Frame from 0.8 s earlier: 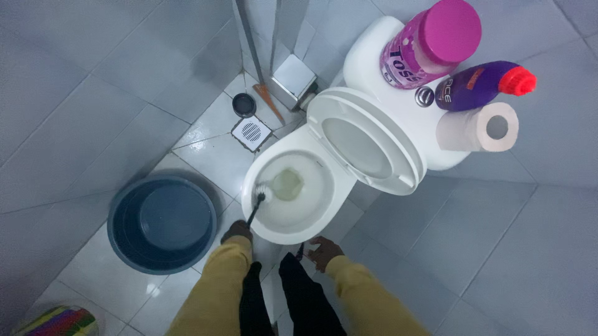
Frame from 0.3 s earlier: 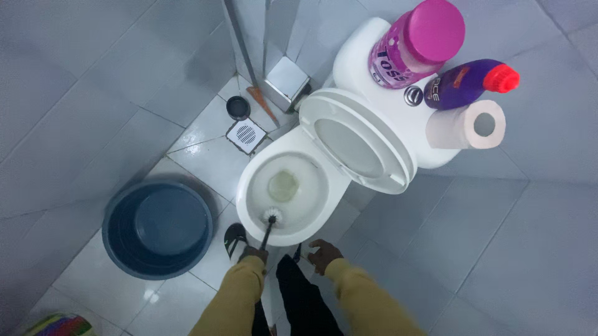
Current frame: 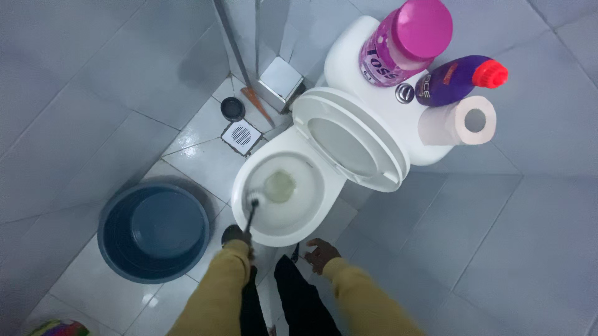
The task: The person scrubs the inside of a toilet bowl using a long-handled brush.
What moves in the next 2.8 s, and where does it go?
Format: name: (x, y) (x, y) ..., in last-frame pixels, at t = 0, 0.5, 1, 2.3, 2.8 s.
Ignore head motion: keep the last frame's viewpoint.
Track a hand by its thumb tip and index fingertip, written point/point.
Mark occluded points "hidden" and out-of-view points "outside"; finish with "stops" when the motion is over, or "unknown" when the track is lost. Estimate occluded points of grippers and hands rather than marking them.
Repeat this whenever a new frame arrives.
toilet brush with black handle and white bristles: (252, 212) (263, 229) (244, 211) (261, 226) (252, 203)
left hand: (251, 232)/(248, 239) (257, 245)/(260, 251) (235, 229)/(239, 230) (251, 244)/(257, 250) (245, 229)/(249, 231)
right hand: (305, 255)/(309, 245) (302, 255)/(306, 246) (290, 235)/(295, 231) (295, 242)/(298, 240) (297, 243)/(301, 241)

